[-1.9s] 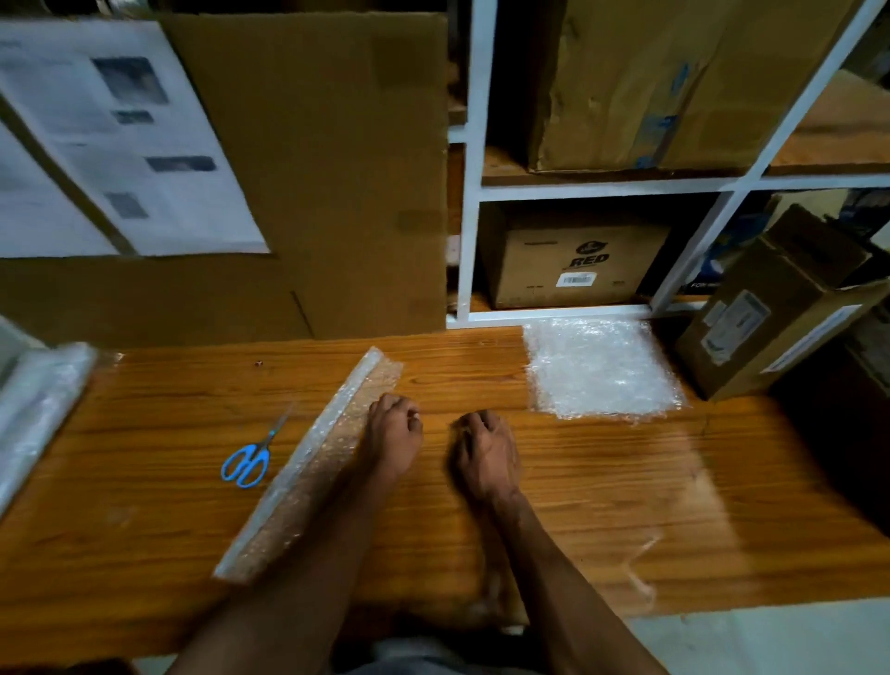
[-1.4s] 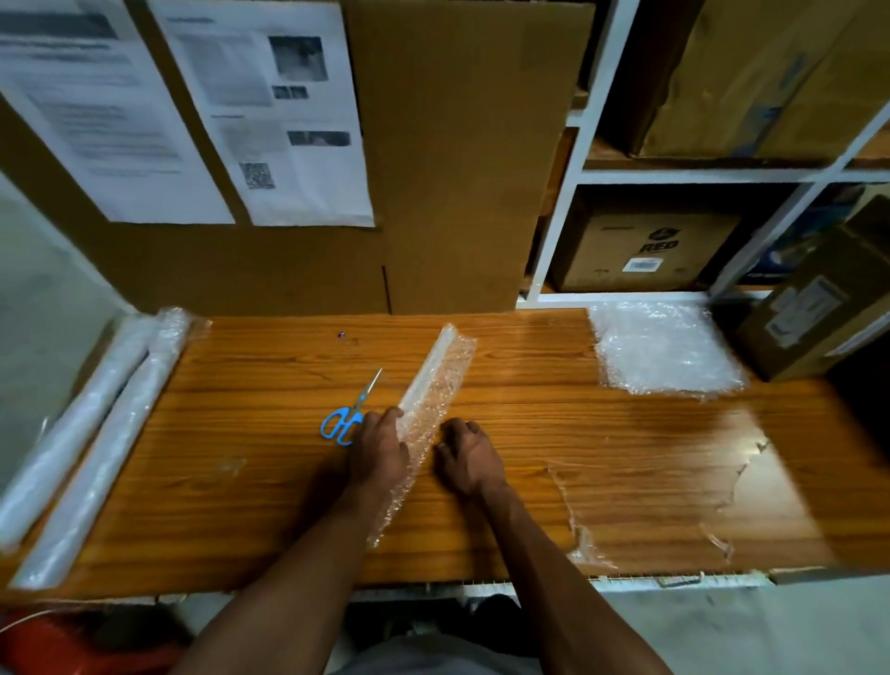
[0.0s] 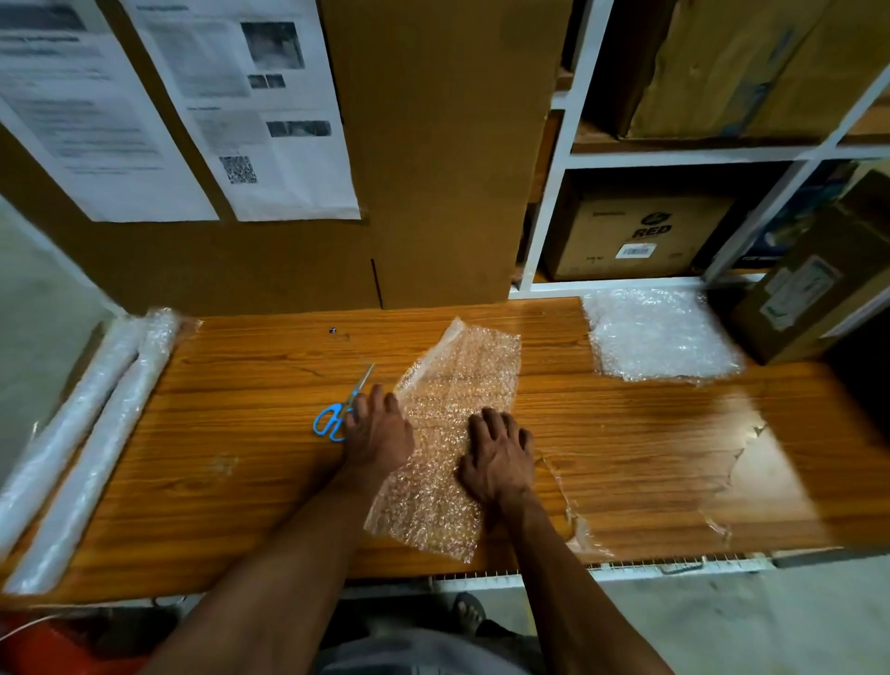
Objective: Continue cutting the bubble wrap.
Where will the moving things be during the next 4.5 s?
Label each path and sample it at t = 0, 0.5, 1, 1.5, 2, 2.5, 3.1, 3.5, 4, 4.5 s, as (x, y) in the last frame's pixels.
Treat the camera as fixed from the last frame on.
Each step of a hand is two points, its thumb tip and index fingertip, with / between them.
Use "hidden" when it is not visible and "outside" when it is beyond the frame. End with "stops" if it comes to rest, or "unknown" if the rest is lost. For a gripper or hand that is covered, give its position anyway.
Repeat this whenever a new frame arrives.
bubble wrap sheet: (442, 436) (442, 443) (444, 440) (449, 432) (450, 429) (448, 429) (455, 433) (466, 438) stops
left hand: (409, 422)/(393, 398) (427, 413)/(441, 384) (433, 395)/(442, 360) (434, 369)/(423, 339) (419, 382)/(410, 349) (409, 427)/(398, 389) (397, 464)/(380, 437) (366, 442)/(375, 414) (391, 452)/(405, 414) (336, 440)/(332, 423)
right hand: (463, 457)/(473, 422) (444, 449)/(463, 394) (451, 402)/(467, 366) (454, 395)/(474, 360) (460, 391)/(479, 356) (460, 418)/(475, 386) (476, 425)/(496, 396) (488, 431)/(518, 410) (492, 445)/(507, 430) (480, 442)/(515, 431)

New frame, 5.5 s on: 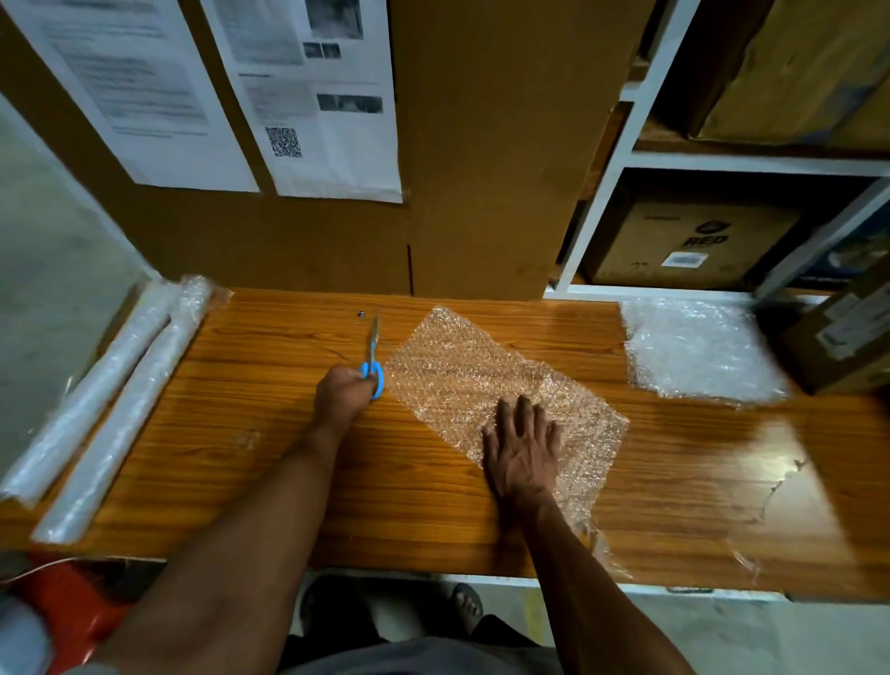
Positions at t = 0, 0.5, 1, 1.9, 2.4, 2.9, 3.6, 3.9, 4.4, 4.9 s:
blue-handled scissors: (373, 365) (431, 419) (406, 474) (422, 472) (427, 471) (435, 460) (445, 456) (447, 447) (450, 447) (451, 438)
left hand: (375, 379)/(369, 388) (436, 434)/(438, 442) (411, 478)/(403, 498) (438, 477)/(423, 490) (435, 485)/(426, 488) (447, 468)/(435, 479) (452, 469)/(443, 475) (459, 452)/(446, 470) (462, 463)/(453, 473) (457, 454)/(446, 454)
right hand: (489, 426)/(508, 397) (471, 454)/(481, 437) (472, 443)/(480, 435) (464, 451)/(467, 439) (468, 449)/(471, 440) (468, 453)/(472, 445) (470, 455)/(472, 449) (479, 444)/(479, 443) (473, 450)/(498, 408) (473, 452)/(496, 409)

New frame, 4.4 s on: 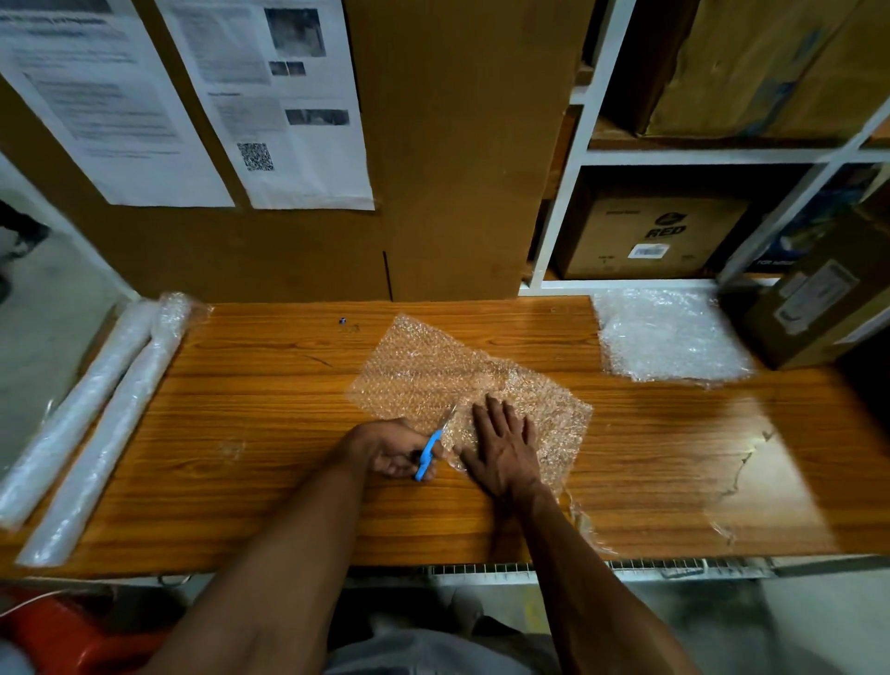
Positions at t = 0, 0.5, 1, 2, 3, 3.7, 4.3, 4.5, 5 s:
blue-handled scissors: (434, 441) (435, 433) (443, 429) (452, 418) (465, 402) (461, 382) (453, 405) (449, 412) (398, 371)
bubble wrap sheet: (471, 398) (470, 396) (471, 401) (470, 406) (470, 412) (425, 366) stops
left hand: (447, 456)/(439, 466) (442, 448)/(431, 449) (445, 439)/(447, 447) (456, 429)/(455, 439) (468, 413)/(465, 421) (476, 389)/(464, 399) (457, 406)/(453, 422) (456, 411)/(449, 433) (410, 390)/(386, 391)
right hand: (458, 443)/(480, 402) (457, 445)/(478, 403) (457, 452)/(478, 403) (464, 444)/(482, 404) (458, 448)/(484, 400) (465, 445)/(493, 401) (455, 447)/(475, 392) (451, 436)/(478, 392) (459, 430)/(488, 386)

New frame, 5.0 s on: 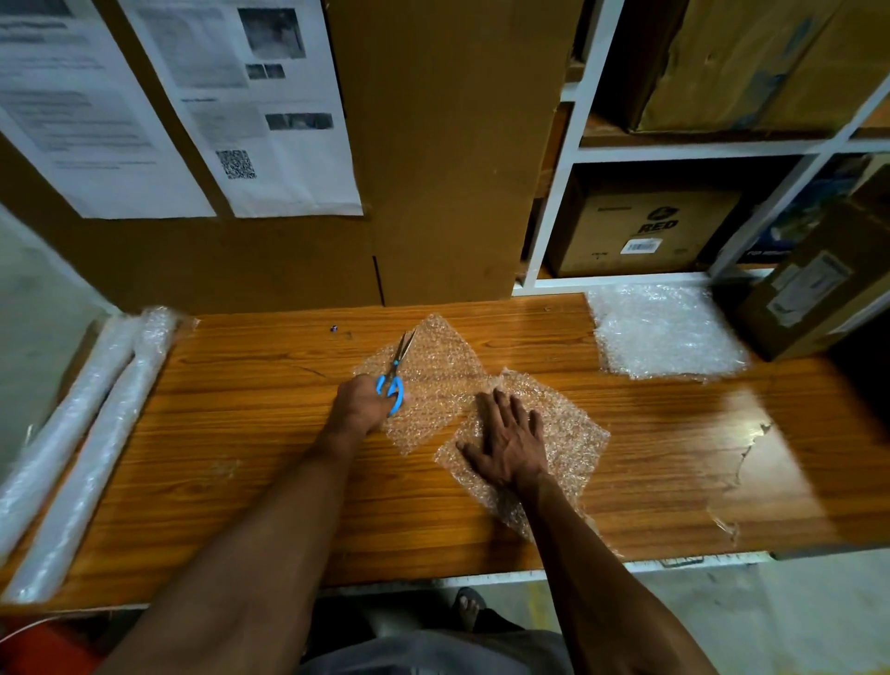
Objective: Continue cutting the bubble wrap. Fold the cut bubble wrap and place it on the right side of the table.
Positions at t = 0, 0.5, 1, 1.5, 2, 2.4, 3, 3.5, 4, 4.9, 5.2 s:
blue-handled scissors: (394, 379) (407, 390) (400, 389) stops
bubble wrap piece: (523, 450) (522, 447) (532, 452) (533, 458) (533, 458) (539, 453) (536, 446) (565, 420) (635, 381) (681, 324) (672, 331)
left hand: (408, 398)/(383, 401) (378, 391)/(387, 386) (491, 444)/(499, 424) (502, 445)/(512, 437) (502, 439)/(509, 434) (501, 425)/(508, 416) (499, 425)/(499, 414) (526, 382)/(525, 376) (595, 349)/(610, 344) (671, 279)/(673, 255) (671, 283)/(682, 263)
right hand: (459, 438)/(486, 390) (473, 433)/(503, 396) (542, 446)/(548, 429) (577, 469)/(585, 464) (587, 442)/(597, 432) (598, 450)/(625, 434) (597, 449)/(603, 440) (654, 402)/(644, 418) (705, 378)/(711, 366) (749, 341)/(754, 335) (742, 342)/(746, 347)

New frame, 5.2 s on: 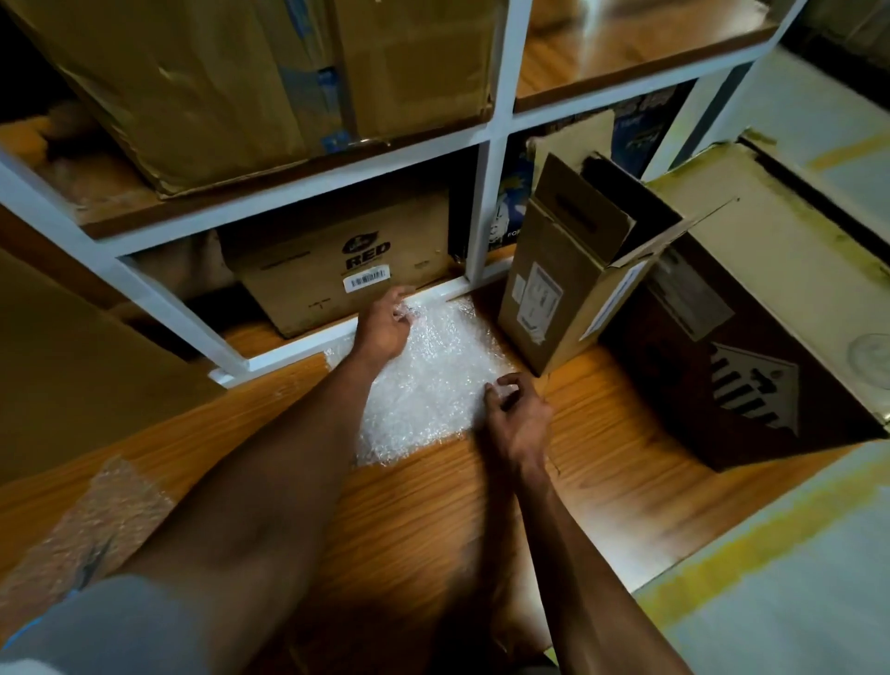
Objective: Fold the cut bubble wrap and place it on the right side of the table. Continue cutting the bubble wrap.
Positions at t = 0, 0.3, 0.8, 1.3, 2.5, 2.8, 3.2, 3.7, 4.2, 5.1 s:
blue-handled scissors: (79, 578) (79, 578) (79, 578) (79, 578) (33, 594) (6, 635) stops
bubble wrap sheet: (86, 536) (86, 536) (86, 536) (86, 536) (129, 558) (130, 565) (164, 561) (219, 545) (270, 500) (347, 511)
left hand: (410, 318)/(415, 289) (410, 323)/(404, 293) (418, 345)/(408, 316) (257, 475)/(267, 471) outside outside/(61, 634) (71, 628)/(96, 577) (135, 573)/(128, 532) (198, 514)/(202, 484) (256, 490)/(273, 486)
right hand: (491, 382)/(498, 384) (477, 376)/(493, 370) (442, 385)/(469, 362) (312, 485)/(313, 468) (171, 554)/(177, 567) (153, 574)/(132, 591) (216, 547)/(209, 546) (233, 553)/(253, 538) (314, 535)/(323, 515) (436, 519)/(415, 516)

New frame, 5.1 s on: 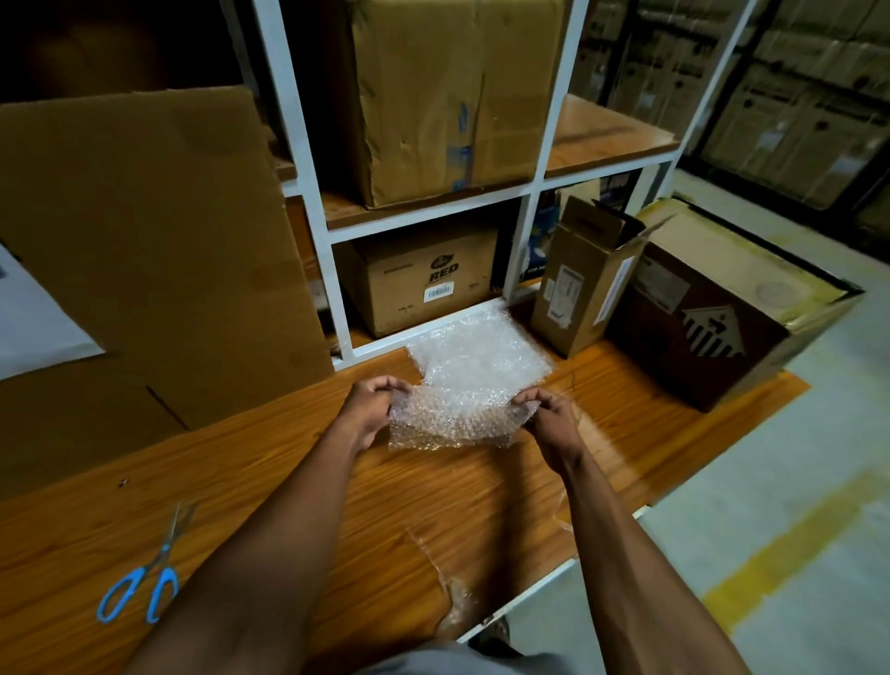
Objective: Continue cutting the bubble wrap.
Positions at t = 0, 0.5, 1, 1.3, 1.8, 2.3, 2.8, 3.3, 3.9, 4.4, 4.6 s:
bubble wrap sheet: (459, 416) (463, 406) (471, 384) (470, 368) (473, 357) (475, 351) (479, 358) stops
left hand: (399, 398)/(412, 394) (414, 383)/(417, 373) (420, 373)/(424, 354) (417, 362)/(410, 337) (427, 325)/(422, 311) (450, 335)/(449, 321) (476, 347)/(478, 325) (477, 332)/(465, 312) (477, 345)/(463, 326) (489, 363)/(469, 336) (488, 359)/(468, 334)
right hand: (520, 420)/(510, 408) (522, 396)/(518, 393) (520, 387)/(517, 378) (514, 386)/(518, 371) (509, 379)/(507, 384) (493, 358)/(504, 343) (482, 352)/(502, 340) (483, 332)/(493, 315) (480, 339)/(485, 320) (489, 338)/(504, 321) (489, 336)/(505, 322)

